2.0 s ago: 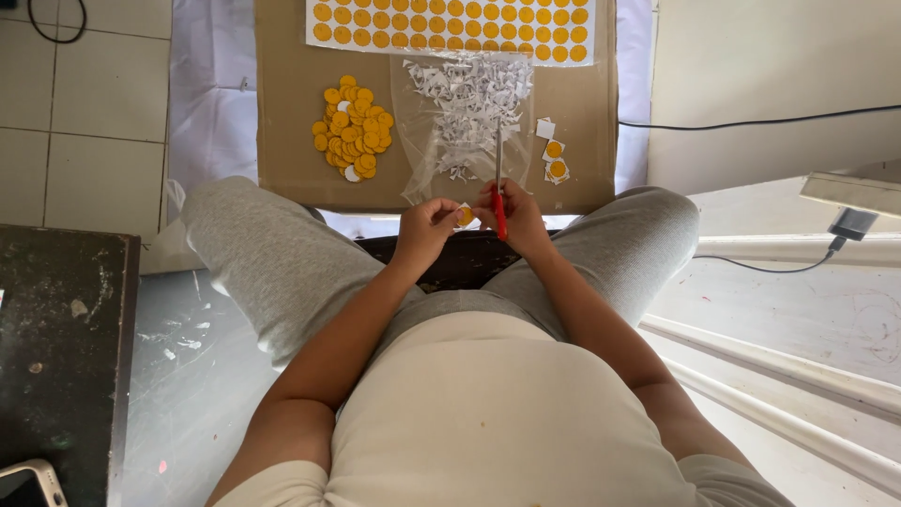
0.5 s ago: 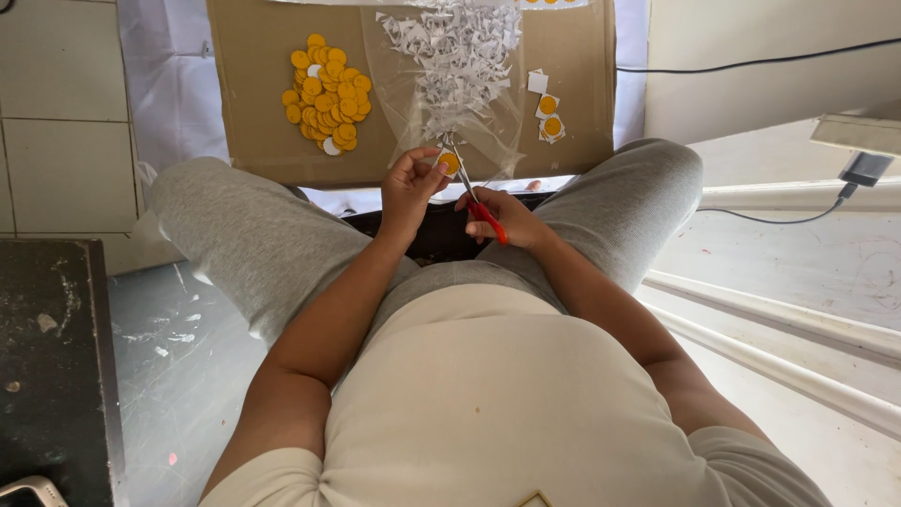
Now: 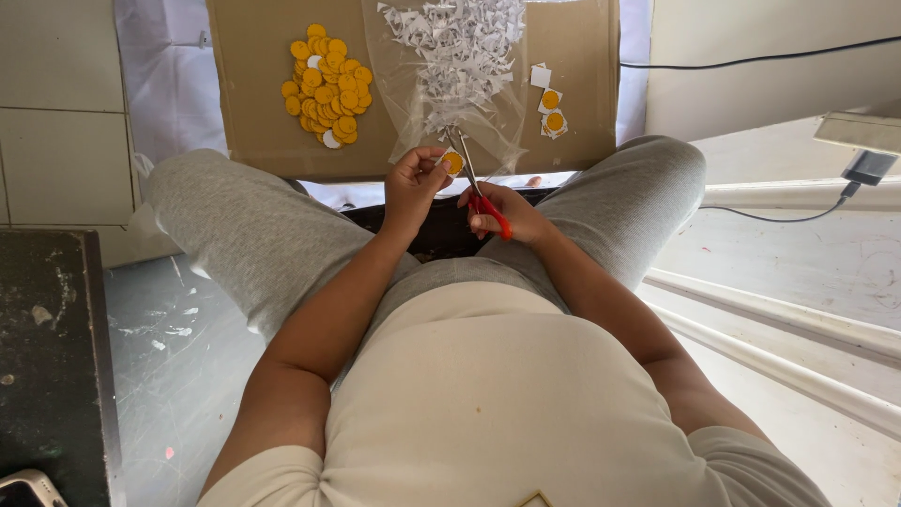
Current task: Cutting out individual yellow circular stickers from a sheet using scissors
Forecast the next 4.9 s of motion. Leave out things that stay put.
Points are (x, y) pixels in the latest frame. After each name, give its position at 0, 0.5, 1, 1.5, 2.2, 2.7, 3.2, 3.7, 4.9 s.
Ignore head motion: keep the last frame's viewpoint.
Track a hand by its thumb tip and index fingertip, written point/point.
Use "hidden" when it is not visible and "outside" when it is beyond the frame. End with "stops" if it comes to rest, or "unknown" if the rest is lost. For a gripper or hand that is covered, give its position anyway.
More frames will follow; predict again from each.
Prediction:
left hand: (447, 161)/(445, 151) (452, 164)/(448, 155) (452, 164)/(449, 155) (454, 165)/(449, 156) (455, 167)/(451, 158) (459, 169)/(450, 159) (463, 172)/(454, 149) (464, 173)/(454, 151) (455, 165)/(451, 145)

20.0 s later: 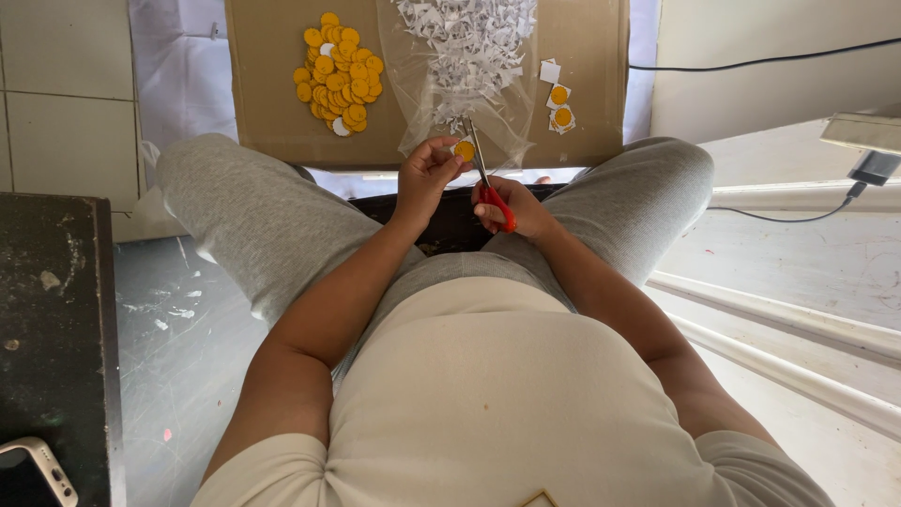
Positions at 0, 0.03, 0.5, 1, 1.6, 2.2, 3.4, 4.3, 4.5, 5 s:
red-handled scissors: (486, 184) (486, 185) (486, 186) (485, 185) (485, 183) (490, 176) (511, 139) (542, 108) (540, 100) (507, 138)
yellow round sticker on white backing: (465, 151) (464, 151) (466, 152) (466, 153) (467, 155) (447, 137) hidden hidden (443, 94) (451, 115)
clear plastic bag of paper scraps: (463, 65) (463, 65) (463, 65) (463, 65) (463, 65) (463, 65) (466, 56) (467, 55) (468, 47) (470, 29)
left hand: (461, 157)/(458, 140) (461, 157)/(458, 140) (461, 158)/(460, 139) (461, 158)/(459, 138) (467, 164)/(459, 149) (447, 144)/(441, 133) (439, 141)/(429, 144) (441, 111)/(431, 116) (441, 96)/(436, 102) (452, 114)/(446, 123)
right hand: (471, 210)/(471, 201) (470, 210)/(470, 202) (472, 209)/(471, 203) (470, 210)/(470, 203) (470, 206)/(470, 202) (472, 200)/(475, 198) (489, 149)/(517, 116) (524, 115)/(549, 90) (521, 107)/(545, 80) (481, 156)/(502, 121)

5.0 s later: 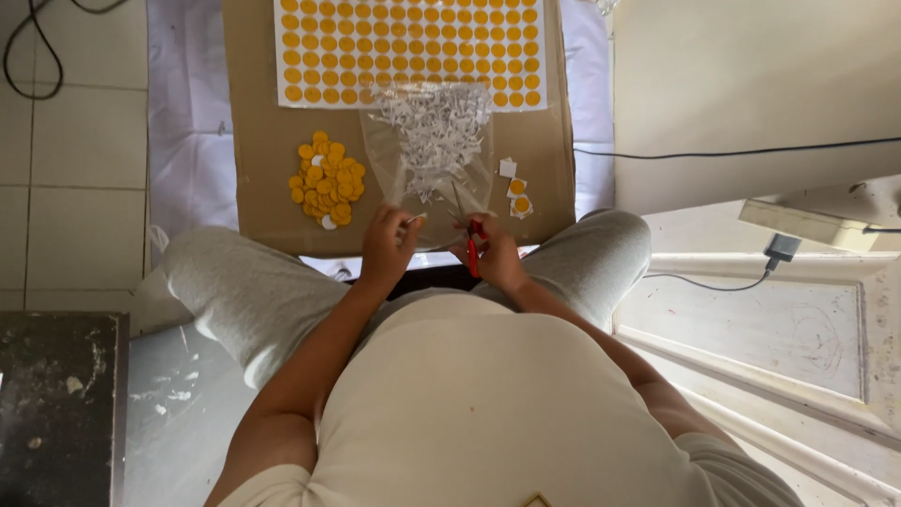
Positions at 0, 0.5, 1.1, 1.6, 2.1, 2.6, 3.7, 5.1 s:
red-handled scissors: (469, 234) (459, 216) (471, 223) (476, 220) (466, 241) stops
yellow round sticker on white backing: (418, 220) hidden hidden hidden (430, 212) (427, 210) (440, 217) (442, 218)
left hand: (419, 220)/(415, 225) (440, 239)/(437, 240) (429, 236)/(425, 237) (429, 235)/(429, 234) (426, 214)/(428, 197) (425, 209)/(421, 196) (436, 219)/(430, 206) (438, 222)/(431, 210)
right hand: (447, 250)/(463, 220) (437, 239)/(447, 205) (456, 238)/(470, 215) (455, 231)/(471, 212) (448, 266)/(453, 240) (449, 273)/(440, 249) stops

